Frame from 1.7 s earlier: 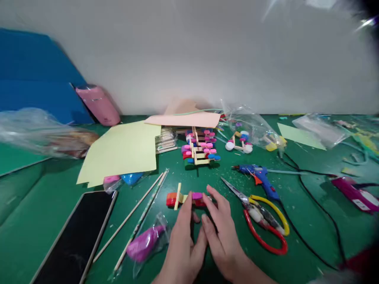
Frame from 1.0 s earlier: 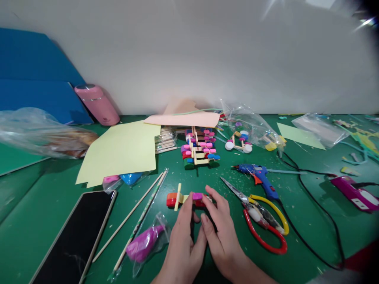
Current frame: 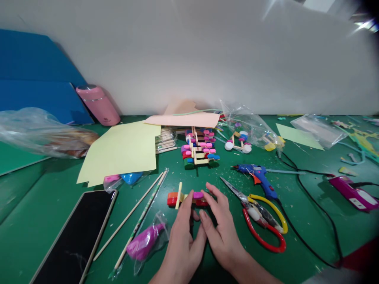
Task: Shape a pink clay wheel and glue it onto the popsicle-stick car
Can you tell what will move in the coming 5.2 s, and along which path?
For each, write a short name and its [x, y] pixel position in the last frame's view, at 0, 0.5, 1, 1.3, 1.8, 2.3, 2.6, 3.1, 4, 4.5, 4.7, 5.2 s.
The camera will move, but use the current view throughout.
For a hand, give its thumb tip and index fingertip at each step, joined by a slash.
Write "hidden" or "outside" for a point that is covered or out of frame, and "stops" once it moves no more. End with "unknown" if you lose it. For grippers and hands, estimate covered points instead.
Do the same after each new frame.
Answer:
left hand: [201, 220]/[193, 194] [200, 218]/[194, 194] [201, 224]/[195, 197] [201, 223]/[197, 197] [202, 224]/[196, 196] [200, 224]/[193, 196] [199, 221]/[194, 194] [198, 220]/[194, 194] [199, 221]/[195, 194] [198, 224]/[197, 196] [198, 224]/[197, 195] [197, 223]/[201, 195]
right hand: [205, 214]/[201, 193] [204, 213]/[200, 194] [207, 213]/[201, 197] [206, 214]/[200, 198] [207, 214]/[202, 197] [209, 209]/[207, 189] [201, 202]/[197, 188] [199, 199]/[194, 192] stops

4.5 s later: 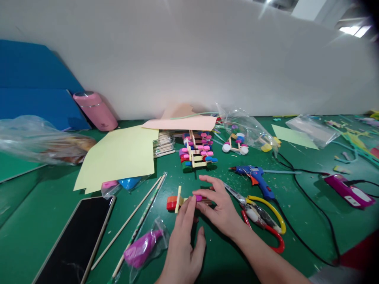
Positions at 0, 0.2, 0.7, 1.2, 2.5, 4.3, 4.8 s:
left hand: [197, 228]/[196, 199] [198, 228]/[196, 198] [196, 227]/[200, 199] [198, 228]/[192, 199] [217, 263]/[223, 259] unknown
right hand: [198, 203]/[193, 194] [198, 202]/[193, 194] [199, 202]/[193, 193] [196, 212]/[194, 189] [201, 210]/[202, 192] [222, 209]/[217, 201] [217, 210]/[212, 202]

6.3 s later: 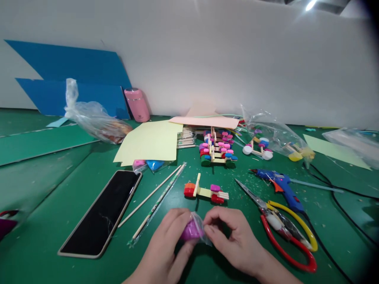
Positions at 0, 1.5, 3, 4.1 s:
clear plastic bag of magenta clay: [192, 230] [190, 233] [195, 233] [179, 220]
left hand: [189, 236]/[198, 221] [183, 240]/[193, 228] [195, 242]/[200, 223] [186, 229]/[182, 207]
right hand: [205, 228]/[205, 234] [194, 246]/[191, 233] [200, 242]/[197, 234] [231, 211]/[220, 217]

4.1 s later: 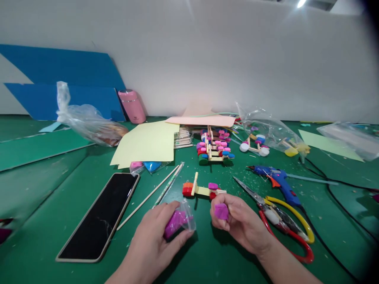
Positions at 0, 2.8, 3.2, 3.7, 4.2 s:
clear plastic bag of magenta clay: [178, 220] [162, 215] stops
small piece of magenta clay: [221, 211] hidden [219, 214] [231, 216] [225, 208]
left hand: [185, 229]/[181, 207] [219, 199]/[232, 189] [221, 207]/[226, 193] [229, 211]/[233, 225] [223, 207]/[227, 219]
right hand: [228, 208]/[218, 215] [199, 222]/[215, 171] [235, 193]/[227, 181] [228, 223]/[224, 215] [228, 220]/[223, 199]

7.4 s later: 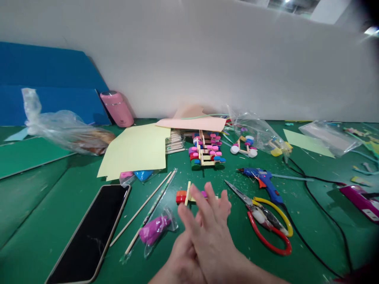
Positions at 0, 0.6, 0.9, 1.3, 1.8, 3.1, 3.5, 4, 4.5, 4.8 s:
small piece of magenta clay: hidden [204, 223] [215, 219] [217, 221] [217, 220] [213, 219] [212, 219] [216, 218] [217, 215] [214, 220]
left hand: [196, 204]/[215, 191] [203, 208]/[214, 199] [212, 215]/[218, 218] [215, 217]/[217, 226] [214, 216]/[221, 226] [218, 218]/[220, 224] [217, 218]/[221, 223] [213, 214]/[219, 223] [210, 210]/[219, 223] [215, 215]/[217, 222]

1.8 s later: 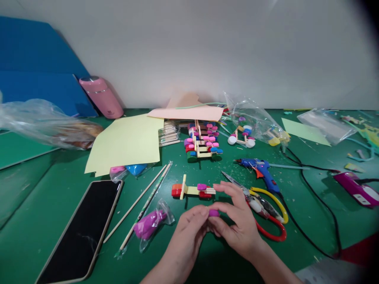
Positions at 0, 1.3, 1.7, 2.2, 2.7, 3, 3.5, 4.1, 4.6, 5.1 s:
left hand: [211, 209]/[217, 220] [214, 212]/[217, 217] [214, 211]/[217, 216] [210, 208]/[215, 217] [206, 203]/[215, 217] [212, 209]/[213, 215] [214, 212]/[214, 218] [209, 205]/[215, 215] stops
right hand: [213, 216]/[208, 211] [210, 216]/[204, 207] [209, 216]/[203, 208] [208, 215]/[204, 207] [211, 215]/[206, 207] [207, 220]/[202, 205] [208, 218]/[203, 208] [210, 215]/[206, 203] [214, 215]/[209, 204] [211, 217]/[206, 209]

